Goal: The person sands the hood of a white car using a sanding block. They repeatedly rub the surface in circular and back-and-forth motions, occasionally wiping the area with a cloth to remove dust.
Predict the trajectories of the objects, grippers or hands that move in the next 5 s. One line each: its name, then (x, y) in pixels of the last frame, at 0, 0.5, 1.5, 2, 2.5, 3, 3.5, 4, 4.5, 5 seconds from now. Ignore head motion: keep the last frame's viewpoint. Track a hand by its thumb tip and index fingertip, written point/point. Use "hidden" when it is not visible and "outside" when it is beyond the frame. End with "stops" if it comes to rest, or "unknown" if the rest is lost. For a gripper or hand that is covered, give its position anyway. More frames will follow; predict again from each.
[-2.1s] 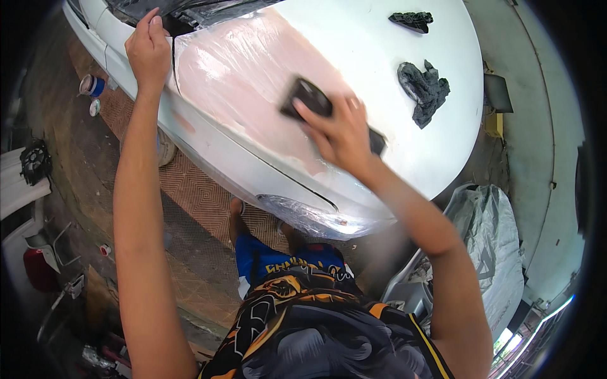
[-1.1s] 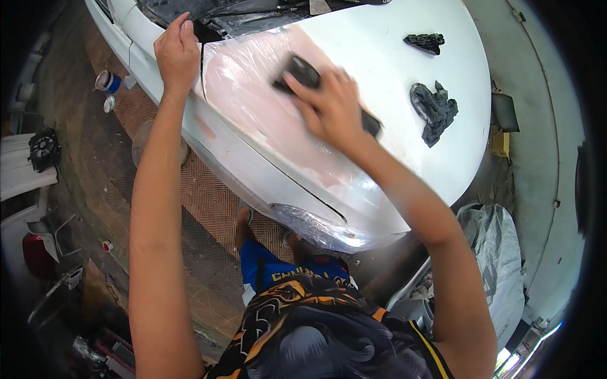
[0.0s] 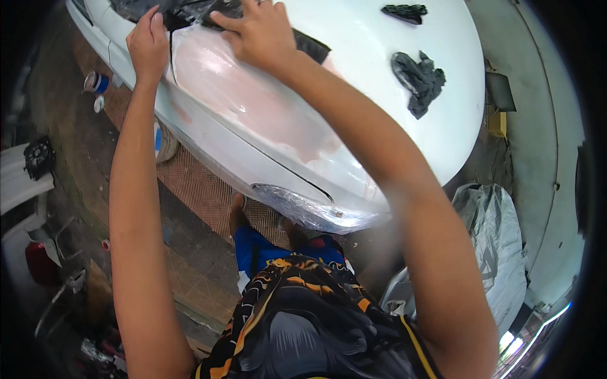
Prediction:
black sanding block wrapped in sandpaper: (266, 31) (280, 36) (252, 66) (151, 256) (180, 314) (139, 263) (127, 251) (148, 250) (146, 270) (162, 293)
dark grey wiping cloth: (418, 81) (418, 81) (418, 81) (419, 74) (372, 115) (214, 44) (275, 112) (391, 186) (369, 145) (274, 71)
left hand: (156, 16)/(157, 8) (165, 15)/(165, 8) (235, 94)/(230, 56) (152, 263)/(138, 251) (177, 314)/(171, 308) (138, 266)/(129, 254) (124, 252)/(116, 239) (145, 253)/(138, 238) (144, 274)/(133, 263) (160, 294)/(151, 285)
right hand: (238, 38)/(231, 18) (246, 40)/(234, 24) (251, 58)/(294, 35) (403, 73)/(412, 68) (334, 140)/(347, 105) (176, 69)/(187, 26) (257, 161)/(253, 126) (372, 202)/(388, 189) (401, 136)/(412, 124) (260, 79)/(263, 64)

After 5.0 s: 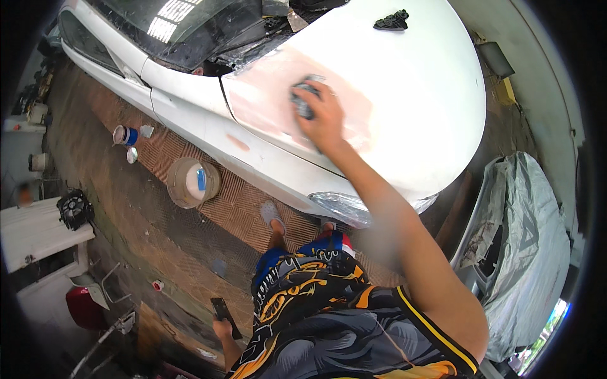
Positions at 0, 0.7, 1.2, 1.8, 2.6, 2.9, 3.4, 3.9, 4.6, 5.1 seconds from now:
black sanding block wrapped in sandpaper: (226, 318) (211, 298) (239, 325) (260, 337) (179, 273) (187, 195) (232, 108) (279, 98) (265, 78) (292, 83)
dark grey wiping cloth: (306, 97) (397, 67) (409, 74) stops
left hand: (224, 319)/(214, 312) (210, 301)/(197, 292) (238, 328)/(224, 321) (260, 340)/(247, 337) (182, 283)/(162, 270) (205, 217)/(170, 192) (228, 119)/(230, 94) (277, 120)/(275, 76) (246, 87)/(270, 66) (267, 100)/(308, 58)
right hand: (296, 106)/(296, 93) (397, 59)/(408, 48) (333, 148)/(332, 125) (294, 134)/(301, 105) (190, 271)/(185, 253) (199, 204)/(193, 192) (267, 106)/(260, 103) (293, 100)/(291, 97) (276, 96)/(282, 87) (296, 71)/(292, 72)

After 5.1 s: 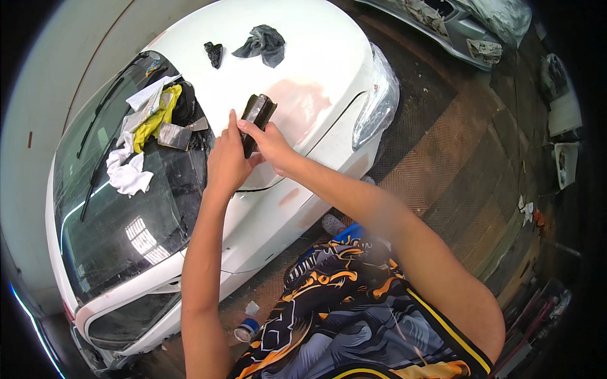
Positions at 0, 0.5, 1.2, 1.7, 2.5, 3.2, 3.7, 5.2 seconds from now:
black sanding block wrapped in sandpaper: (250, 131) (260, 133) (254, 127) (252, 138) (260, 120) (275, 92) (277, 94) (261, 127)
left hand: (258, 156)/(233, 114) (268, 137)/(253, 110) (261, 135)/(255, 112) (261, 142)/(250, 128) (267, 124)/(255, 116) (287, 91)/(272, 85) (290, 95)/(270, 92) (276, 119)/(260, 113)
right hand: (242, 123)/(241, 131) (266, 111)/(263, 122) (327, 91)/(334, 84) (322, 79)/(332, 72) (319, 77)/(326, 68) (322, 76)/(327, 68) (322, 76)/(327, 67) (328, 82)/(330, 72)

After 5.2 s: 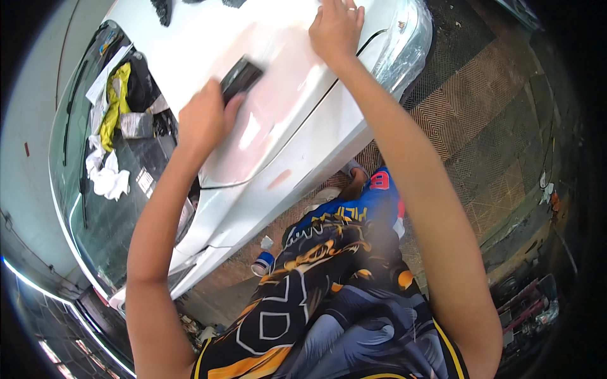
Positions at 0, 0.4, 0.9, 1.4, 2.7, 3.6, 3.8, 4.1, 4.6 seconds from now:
black sanding block wrapped in sandpaper: (226, 97) (183, 40) (278, 315) (291, 318) (226, 54) (238, 41) (237, 45) (219, 92) (234, 49)
dark grey wiping cloth: (228, 2) (228, 2) outside (213, 97) outside hidden hidden hidden hidden
left hand: (246, 81)/(222, 77) (197, 35)/(171, 48) (269, 305)/(269, 316) (281, 308)/(282, 318) (246, 53)/(221, 53) (254, 34)/(232, 33) (255, 45)/(231, 40) (241, 85)/(212, 88) (250, 58)/(222, 56)
right hand: (321, 14)/outside (315, 9)/outside outside (203, 123)/(194, 111) outside outside outside outside outside

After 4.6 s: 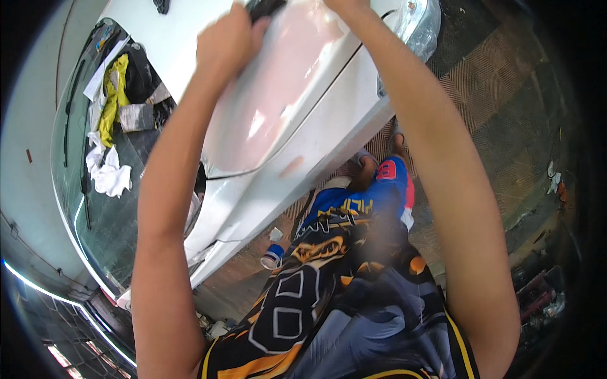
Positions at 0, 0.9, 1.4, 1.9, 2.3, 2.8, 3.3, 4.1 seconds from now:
black sanding block wrapped in sandpaper: (247, 28) (225, 51) (229, 87) (220, 106) (214, 119) (222, 69) (228, 27) (245, 14)
left hand: (264, 37)/(234, 36) (257, 43)/(225, 47) (247, 84)/(216, 85) (242, 94)/(213, 91) (236, 104)/(210, 101) (240, 63)/(210, 66) (248, 35)/(221, 38) (267, 15)/(238, 16)

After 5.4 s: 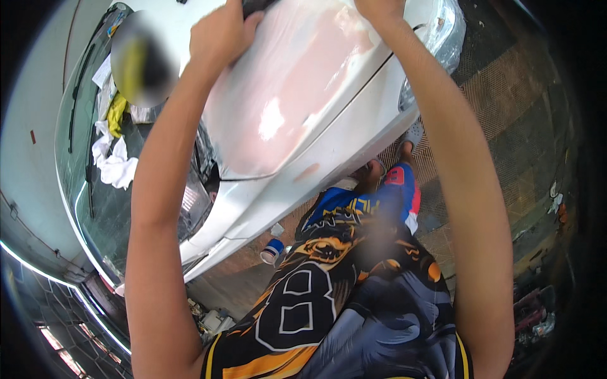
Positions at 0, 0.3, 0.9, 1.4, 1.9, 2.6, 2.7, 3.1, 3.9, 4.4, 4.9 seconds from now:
black sanding block wrapped in sandpaper: (239, 19) (231, 78) (249, 1) (235, 101) (245, 51) (224, 90) (229, 63) (226, 61) (217, 73) (228, 27) (228, 43)
left hand: (261, 28)/(231, 28) (254, 65)/(225, 63) outside (257, 91)/(232, 83) (261, 46)/(233, 41) (249, 70)/(224, 65) (252, 53)/(224, 51) (247, 54)/(222, 48) (240, 61)/(213, 59) (246, 30)/(219, 28) (239, 50)/(215, 48)

